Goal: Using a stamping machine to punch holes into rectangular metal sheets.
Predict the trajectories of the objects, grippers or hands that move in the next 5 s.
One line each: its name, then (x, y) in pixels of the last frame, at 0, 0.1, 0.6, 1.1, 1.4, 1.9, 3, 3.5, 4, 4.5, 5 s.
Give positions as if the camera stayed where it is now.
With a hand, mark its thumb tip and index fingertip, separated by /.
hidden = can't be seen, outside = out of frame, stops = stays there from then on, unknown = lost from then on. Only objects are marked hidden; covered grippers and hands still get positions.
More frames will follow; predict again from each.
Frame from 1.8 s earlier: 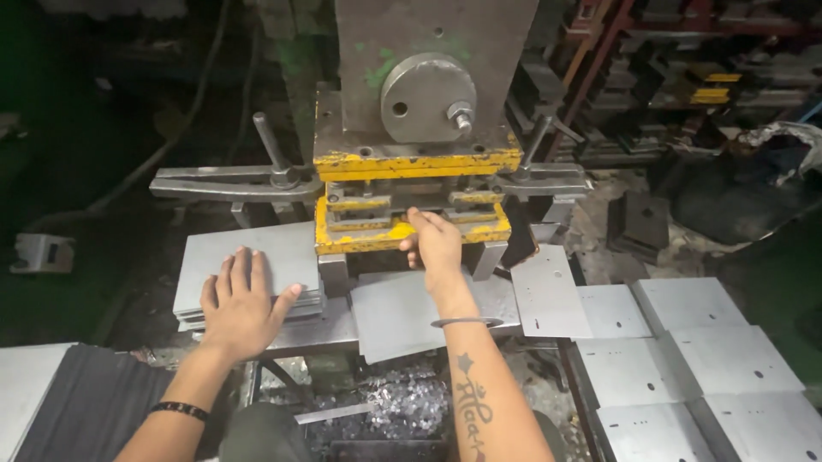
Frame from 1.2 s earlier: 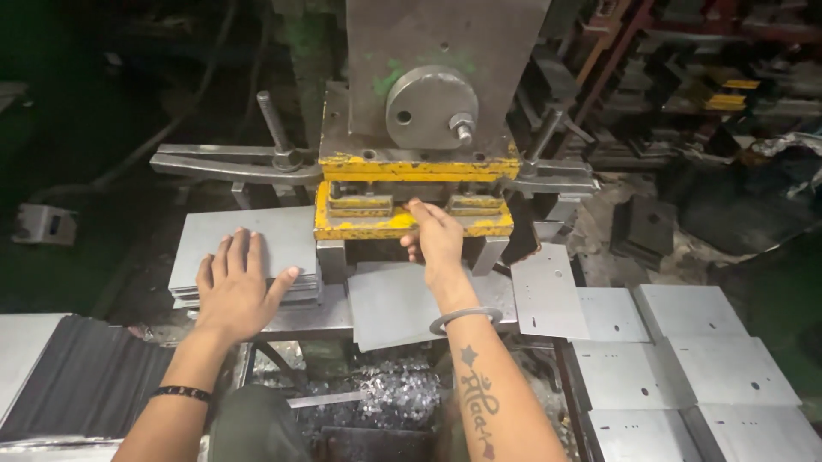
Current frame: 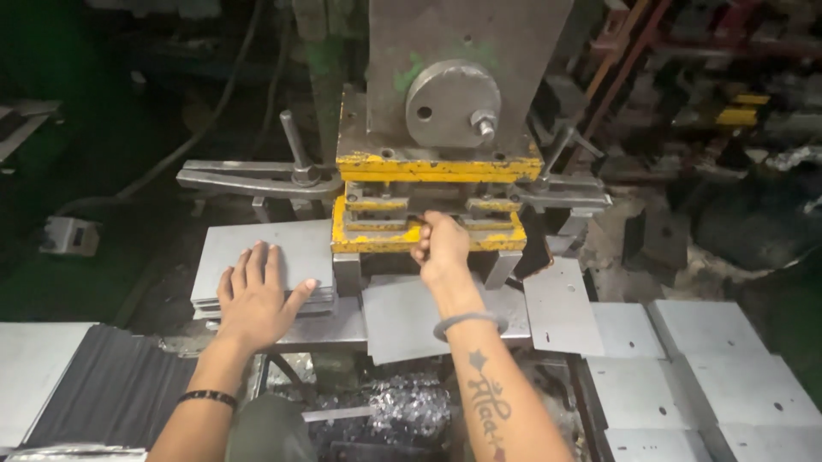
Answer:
rectangular grey metal sheet: (429, 218) (431, 219) (431, 220) (428, 222) (427, 227) (427, 311) (413, 319) stops
rectangular grey metal sheet: (263, 259) (263, 259) (263, 259) (263, 259) (263, 259) (263, 259) (397, 309) (427, 225) (430, 223) stops
left hand: (310, 285)/(269, 247) (311, 286)/(269, 248) (311, 287)/(270, 248) (311, 289)/(269, 251) (311, 287)/(270, 248) (310, 287)/(268, 248) (329, 246)/(319, 260) (306, 278)/(277, 243) stops
right hand: (429, 213)/(426, 217) (430, 215)/(427, 218) (430, 214)/(433, 220) (430, 210)/(432, 212) (422, 235)/(423, 241) (430, 346)/(426, 353) (406, 339)/(398, 329) (432, 228)/(428, 229) (423, 221)/(418, 225) (422, 224)/(418, 228) (430, 216)/(425, 217)

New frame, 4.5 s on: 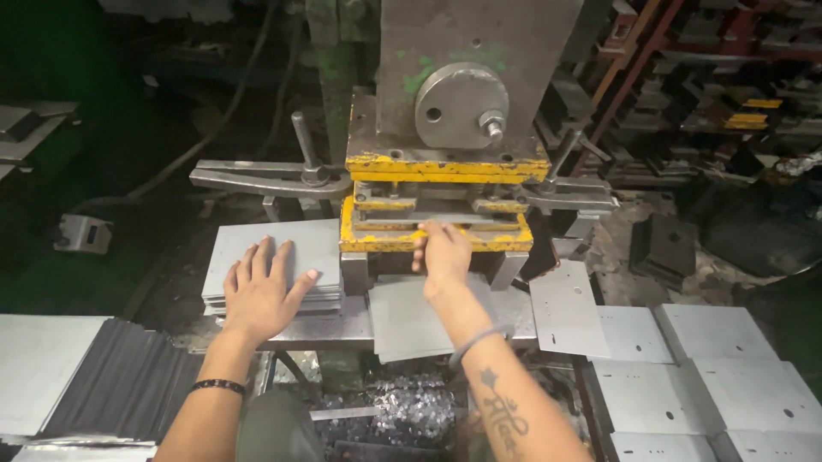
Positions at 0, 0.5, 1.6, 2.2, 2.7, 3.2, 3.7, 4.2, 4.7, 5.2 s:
rectangular grey metal sheet: (434, 218) (433, 218) (436, 220) (438, 252) (432, 315) (422, 320) stops
rectangular grey metal sheet: (272, 258) (272, 258) (272, 258) (272, 258) (272, 258) (319, 300) (440, 256) (429, 222) (432, 218) (432, 216)
left hand: (312, 277)/(283, 242) (311, 277)/(284, 243) (311, 277)/(282, 243) (311, 276)/(283, 242) (312, 299)/(282, 244) (310, 254)/(280, 257) (307, 268)/(272, 236) (314, 275)/(278, 241) stops
right hand: (427, 225)/(423, 229) (435, 217)/(430, 218) (437, 218)/(435, 220) (441, 290)/(443, 297) (440, 341)/(436, 356) (386, 349)/(376, 335) (445, 284)/(440, 284) (435, 226)/(427, 230) (424, 217)/(420, 215) (433, 214)/(428, 217)

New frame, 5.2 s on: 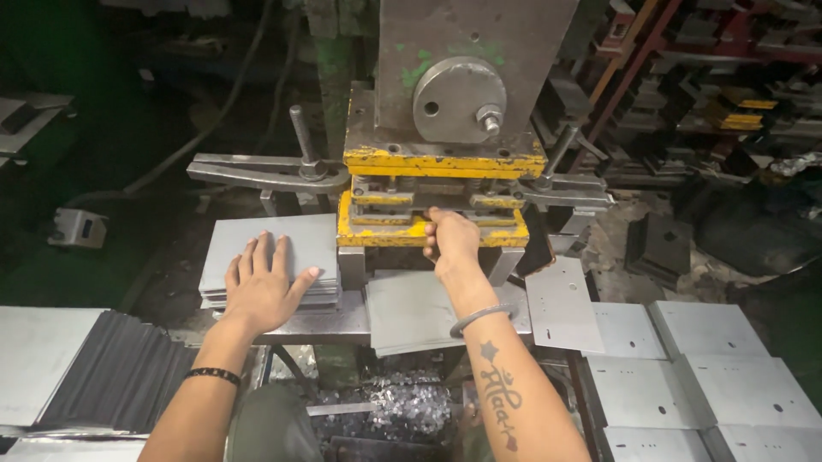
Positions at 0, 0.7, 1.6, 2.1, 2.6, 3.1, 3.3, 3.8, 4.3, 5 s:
rectangular grey metal sheet: (433, 212) (434, 214) (437, 309) (412, 311) stops
rectangular grey metal sheet: (268, 253) (268, 253) (268, 253) (286, 258) (251, 211) (266, 267) (266, 268) (260, 249) (199, 203) (435, 283)
rectangular grey metal sheet: hidden hidden hidden hidden hidden hidden hidden hidden (272, 261) (225, 260)
left hand: (314, 272)/(279, 236) (313, 273)/(278, 237) (306, 270)/(276, 234) (283, 296)/(275, 254) (214, 234)/(210, 223) (267, 290)/(269, 269) (270, 291)/(270, 256) (245, 247)/(247, 241) (185, 218)/(192, 223) (296, 234)/(273, 215)
right hand: (434, 210)/(428, 214) (436, 204)/(438, 206) (439, 331)/(431, 350) (438, 342)/(427, 358) (439, 350)/(427, 365) (434, 353)/(422, 367) (431, 355)/(420, 368) (434, 355)/(423, 370) (423, 347)/(411, 361) (438, 317)/(427, 316)

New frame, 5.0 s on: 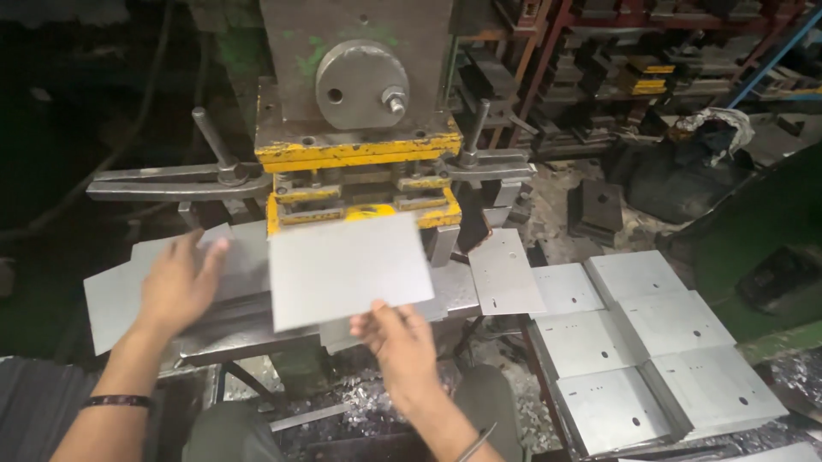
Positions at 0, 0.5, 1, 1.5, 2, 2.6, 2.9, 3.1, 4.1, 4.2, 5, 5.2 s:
rectangular grey metal sheet: (351, 269) (354, 208) (359, 200) (358, 208) (351, 208) (349, 207) (348, 205) (350, 207) (365, 307) (340, 310) stops
rectangular grey metal sheet: (148, 285) (164, 286) (164, 286) (164, 286) (164, 286) (164, 286) (164, 286) (164, 286) (140, 272) (168, 284) (367, 228) (361, 209)
left hand: (223, 246)/(198, 230) (240, 282)/(202, 250) (239, 280)/(200, 247) (239, 283)/(203, 251) (239, 282)/(201, 252) (240, 282)/(201, 253) (239, 281)/(201, 251) (240, 280)/(201, 251) (190, 265)/(168, 268) (181, 231)/(147, 248) (257, 284)/(219, 252) (257, 283)/(218, 251)
right hand: (380, 304)/(369, 305) (380, 216)/(373, 218) (368, 197)/(361, 198) (366, 203)/(361, 206) (365, 201)/(363, 210) (364, 202)/(360, 210) (366, 202)/(360, 209) (367, 202)/(364, 210) (390, 324)/(383, 339) (365, 330)/(357, 338) (388, 240)/(384, 243) (375, 214)/(371, 214)

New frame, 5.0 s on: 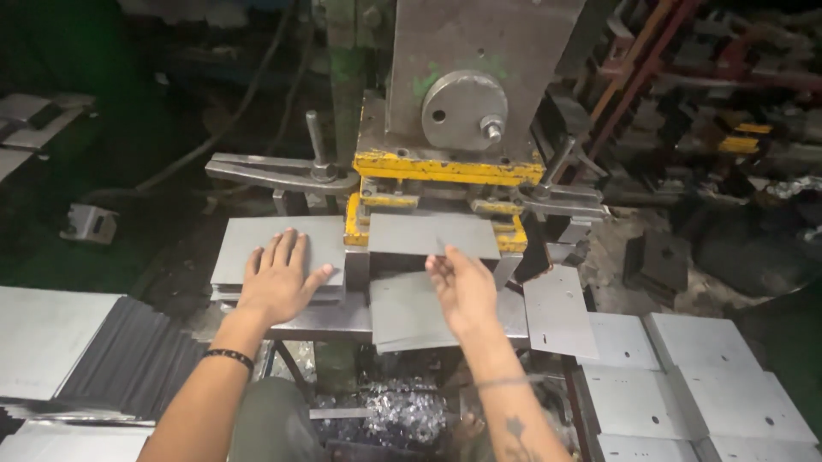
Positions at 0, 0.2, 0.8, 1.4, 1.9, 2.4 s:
rectangular grey metal sheet: (433, 235) (430, 217) (434, 216) (435, 215) (436, 218) (436, 245)
right hand: (453, 250)/(448, 252) (443, 224)/(439, 223) (429, 213)/(425, 215) (436, 212)/(431, 212) (439, 210)/(433, 213) (444, 277)/(444, 285)

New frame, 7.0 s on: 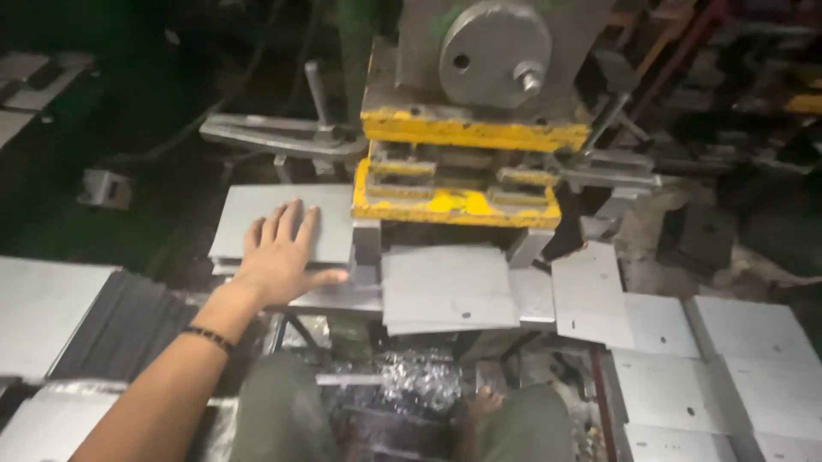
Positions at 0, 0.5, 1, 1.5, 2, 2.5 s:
rectangular grey metal sheet: (283, 223) (283, 223) (269, 218) (352, 293) (449, 224) (445, 194)
left hand: (345, 281)/(311, 207) (335, 269)/(304, 204) (299, 252)/(302, 215) (365, 230)/(355, 239) (323, 247)/(289, 204) (323, 249)/(287, 208)

